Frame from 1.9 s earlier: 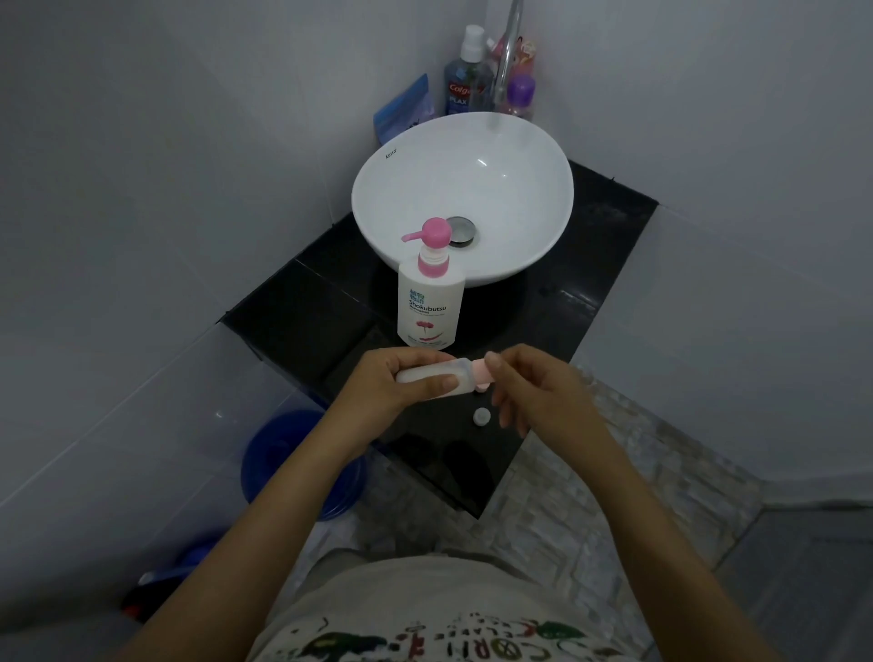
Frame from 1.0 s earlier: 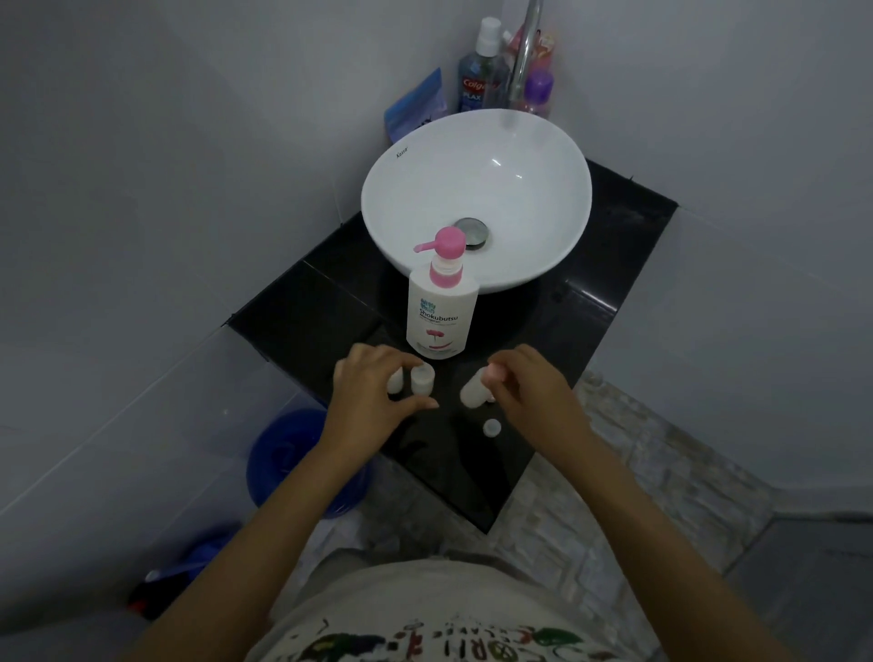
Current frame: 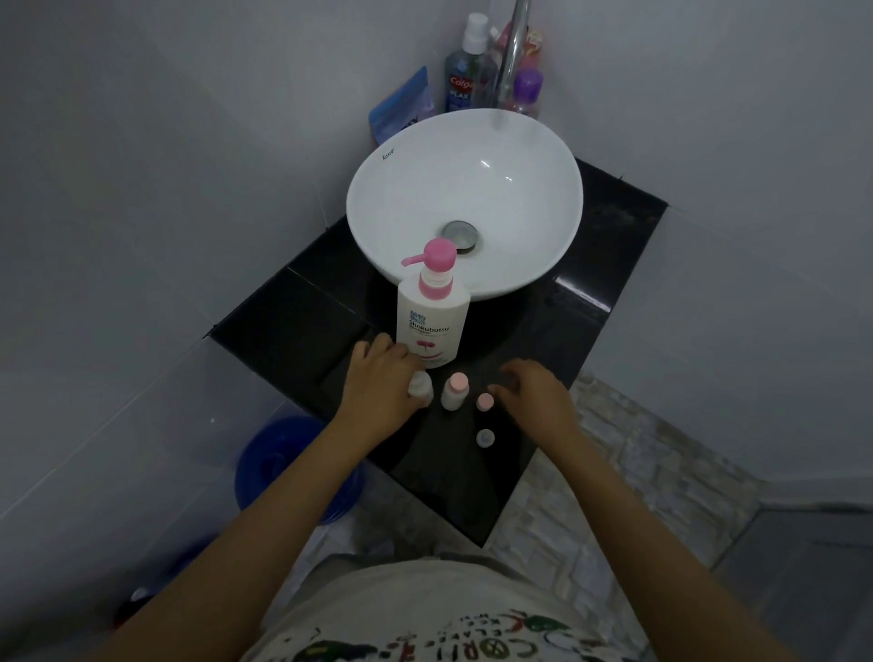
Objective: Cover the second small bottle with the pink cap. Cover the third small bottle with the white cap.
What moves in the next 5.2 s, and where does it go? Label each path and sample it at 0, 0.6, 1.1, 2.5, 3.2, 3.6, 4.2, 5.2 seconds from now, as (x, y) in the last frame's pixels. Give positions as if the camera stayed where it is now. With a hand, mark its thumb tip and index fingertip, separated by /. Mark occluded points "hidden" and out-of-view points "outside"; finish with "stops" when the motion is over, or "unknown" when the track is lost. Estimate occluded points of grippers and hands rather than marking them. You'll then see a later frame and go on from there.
small bottle with pink cap: (420, 389) (410, 385) (436, 430) (443, 460) (442, 464) (443, 464) (434, 458) (416, 391)
pink screw cap: (484, 401) (493, 395) (485, 381) (493, 437) (494, 442) (494, 442) (478, 442) (421, 378)
left hand: (429, 388)/(423, 362) (414, 391)/(401, 349) (440, 420)/(444, 385) (458, 452)/(464, 415) (458, 456)/(466, 421) (458, 456)/(466, 421) (449, 464)/(443, 428) (390, 409)/(378, 379)
right hand: (490, 383)/(502, 365) (493, 391)/(497, 393) (489, 394)/(480, 362) (493, 420)/(492, 442) (496, 436)/(489, 424) (499, 431)/(489, 430) (478, 437)/(473, 431) (422, 381)/(422, 355)

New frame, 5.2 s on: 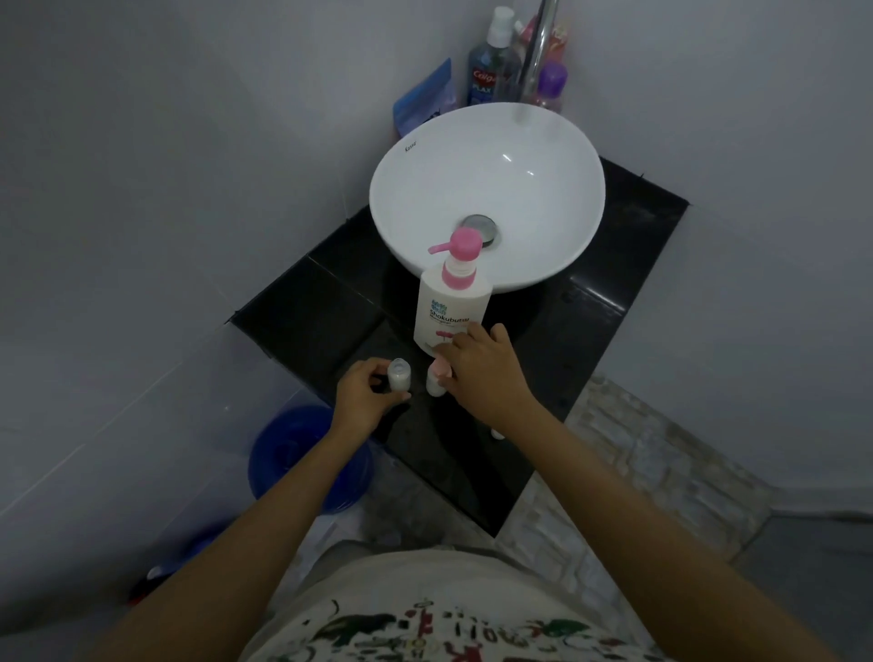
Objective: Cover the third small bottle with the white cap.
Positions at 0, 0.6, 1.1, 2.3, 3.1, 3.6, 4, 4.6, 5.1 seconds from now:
small bottle with white cap: (398, 375) (393, 378) (425, 399) (465, 434) (463, 434) (465, 422) (465, 433) (421, 397) (409, 375)
white screw cap: (498, 434) (501, 431) (498, 408) (517, 418) (515, 420) (519, 410) (513, 414) (432, 375) (410, 363)
left hand: (408, 397)/(396, 368) (397, 395)/(392, 367) (419, 403)/(427, 374) (462, 431)/(475, 408) (459, 427)/(473, 407) (462, 422)/(473, 396) (462, 435)/(472, 409) (431, 420)/(427, 383) (415, 391)/(414, 367)
right hand: (442, 370)/(442, 345) (494, 425)/(507, 414) (499, 409)/(497, 394) (520, 421)/(515, 406) (515, 405)/(509, 412) (516, 408)/(506, 395) (514, 402)/(505, 412) (483, 402)/(483, 391) (502, 378)/(503, 377)

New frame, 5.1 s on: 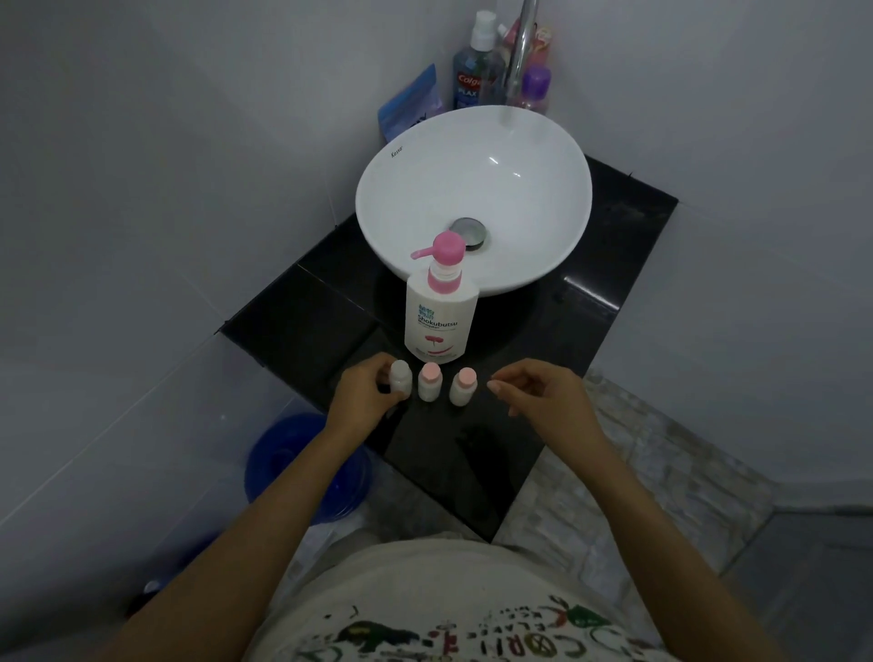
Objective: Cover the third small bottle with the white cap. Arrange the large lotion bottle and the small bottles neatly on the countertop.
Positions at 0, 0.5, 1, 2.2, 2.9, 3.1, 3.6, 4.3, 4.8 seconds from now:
small bottle with pink cap: (430, 385) (430, 385) (430, 385) (430, 385) (430, 385) (430, 385) (429, 385) (331, 323) (289, 307)
pink screw cap: (431, 370) (431, 370) (431, 370) (431, 370) (431, 370) (431, 370) (431, 373) (329, 303) (279, 290)
small bottle with white cap: (400, 381) (401, 382) (401, 382) (401, 382) (401, 382) (401, 382) (401, 384) (293, 332) (269, 323)
white screw cap: (400, 369) (400, 371) (400, 371) (400, 371) (400, 371) (400, 371) (401, 374) (288, 322) (260, 314)
large white lotion bottle with pink pump: (441, 311) (441, 311) (438, 311) (240, 262) stops
left hand: (406, 397)/(404, 373) (392, 342)/(388, 303) (421, 331)/(420, 298) (241, 281)/(218, 271) (233, 295)/(205, 283) (312, 326)/(303, 310) (408, 398)/(406, 368) (304, 334)/(286, 319) (277, 323)/(263, 319)
right hand: (490, 382)/(491, 380) (469, 335)/(478, 310) (455, 333)/(455, 311) (271, 264)/(256, 247) (284, 263)/(282, 243) (363, 305)/(365, 298) (428, 385)/(441, 378) (326, 323)/(335, 311) (282, 301)/(288, 294)

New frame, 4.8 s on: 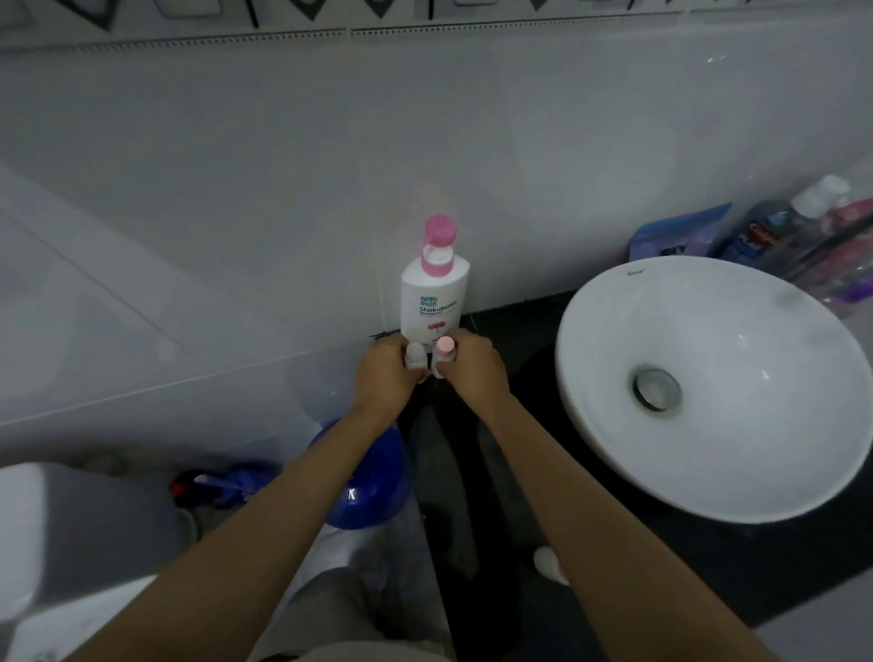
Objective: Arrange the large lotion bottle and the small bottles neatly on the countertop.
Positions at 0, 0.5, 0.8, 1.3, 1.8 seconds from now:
small bottle with pink cap: (551, 564) (551, 564) (551, 564) (553, 563) (516, 449)
pink screw cap: (572, 567) (572, 567) (572, 567) (571, 567) (531, 445)
left hand: (424, 372)/(415, 360) (423, 381)/(405, 360) (447, 437)/(445, 416) (422, 514)/(440, 476) (419, 531)/(436, 490)
right hand: (440, 355)/(448, 350) (450, 376)/(464, 351) (501, 430)/(517, 417) (551, 577)/(574, 564) (514, 464)/(523, 450)

